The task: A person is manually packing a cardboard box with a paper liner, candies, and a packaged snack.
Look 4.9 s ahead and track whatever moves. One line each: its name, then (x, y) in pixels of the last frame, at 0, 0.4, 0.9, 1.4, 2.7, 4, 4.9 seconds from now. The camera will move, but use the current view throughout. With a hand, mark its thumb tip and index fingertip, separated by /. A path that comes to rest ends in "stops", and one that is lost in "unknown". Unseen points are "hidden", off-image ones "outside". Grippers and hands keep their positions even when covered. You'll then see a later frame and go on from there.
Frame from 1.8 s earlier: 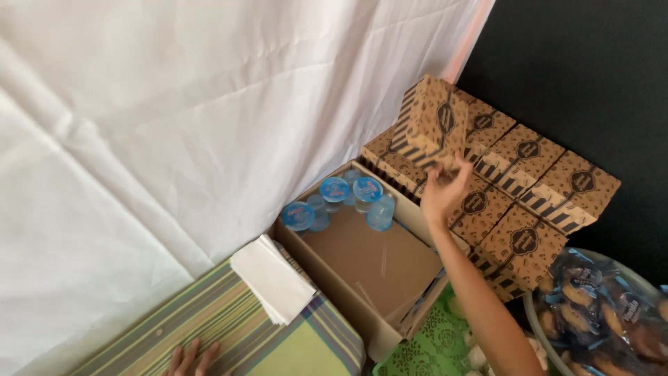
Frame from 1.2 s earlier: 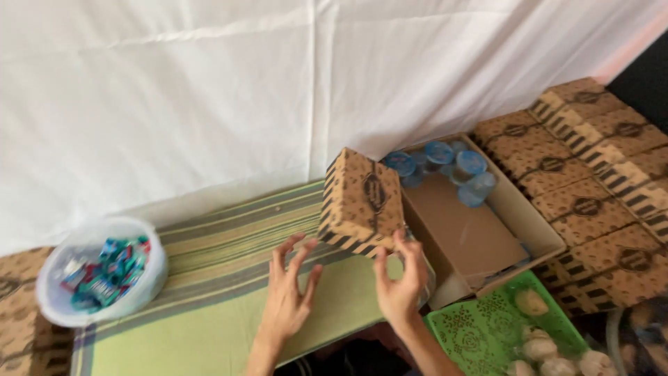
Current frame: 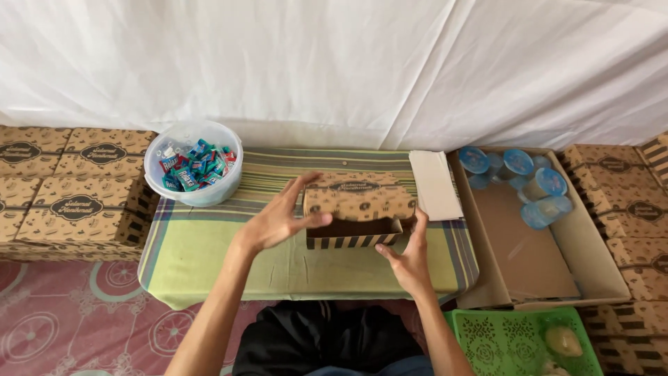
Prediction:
brown patterned cardboard snack box: (357, 211) (352, 188) (348, 185) (345, 183) (346, 182) (358, 203) (356, 212)
left hand: (337, 220)/(323, 174) (333, 136)/(317, 134) (321, 160)/(296, 124) (311, 171)/(309, 158) (293, 160)/(298, 161) (323, 237)/(305, 201) (342, 228)/(326, 186)
right hand: (374, 246)/(406, 204) (370, 249)/(382, 209) (367, 245)/(383, 210) (378, 190)/(386, 172) (392, 165)/(390, 157) (387, 233)/(397, 210) (375, 231)/(385, 187)

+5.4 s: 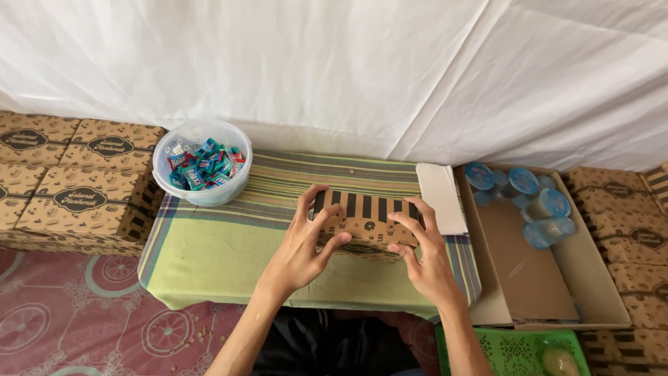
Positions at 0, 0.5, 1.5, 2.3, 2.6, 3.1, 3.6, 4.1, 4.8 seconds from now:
brown patterned cardboard snack box: (368, 221) (367, 222) (366, 222) (359, 221) (357, 222) (360, 205) (359, 192) (358, 228) (366, 196)
left hand: (351, 236)/(345, 214) (350, 235)/(346, 216) (326, 242)/(307, 201) (322, 259)/(313, 204) (313, 263)/(315, 210) (324, 165)/(314, 172) (319, 142)/(288, 114) (347, 220)/(353, 209) (339, 231)/(341, 227)
right hand: (386, 243)/(385, 214) (385, 241)/(381, 218) (385, 264)/(427, 205) (430, 229)/(402, 205) (375, 266)/(399, 213) (372, 265)/(394, 218) (384, 265)/(400, 243) (389, 271)/(399, 248) (404, 222)/(405, 180)

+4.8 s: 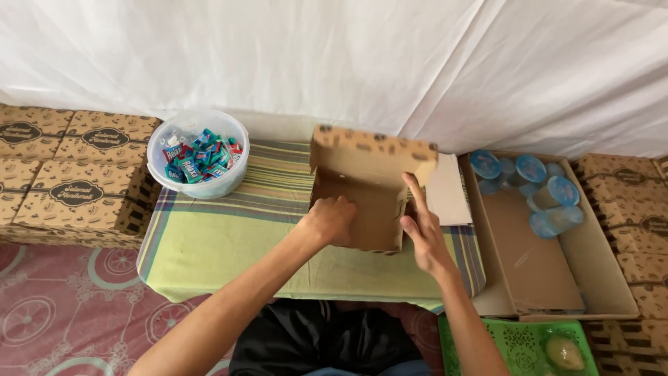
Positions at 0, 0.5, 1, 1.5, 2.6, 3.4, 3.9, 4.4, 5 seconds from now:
left hand: (338, 227)/(340, 222) (340, 227)/(341, 215) (348, 237)/(358, 212) (370, 257)/(380, 249) (377, 256)/(378, 258) (290, 234)/(297, 221) (185, 329)/(186, 325) (170, 340)/(178, 331) (241, 311)/(242, 308)
right hand: (404, 219)/(405, 174) (400, 208)/(396, 171) (397, 221)/(397, 183) (406, 242)/(416, 204) (402, 241)/(411, 205) (399, 230)/(406, 195) (394, 220)/(399, 191) (391, 220)/(393, 191) (394, 216)/(404, 180)

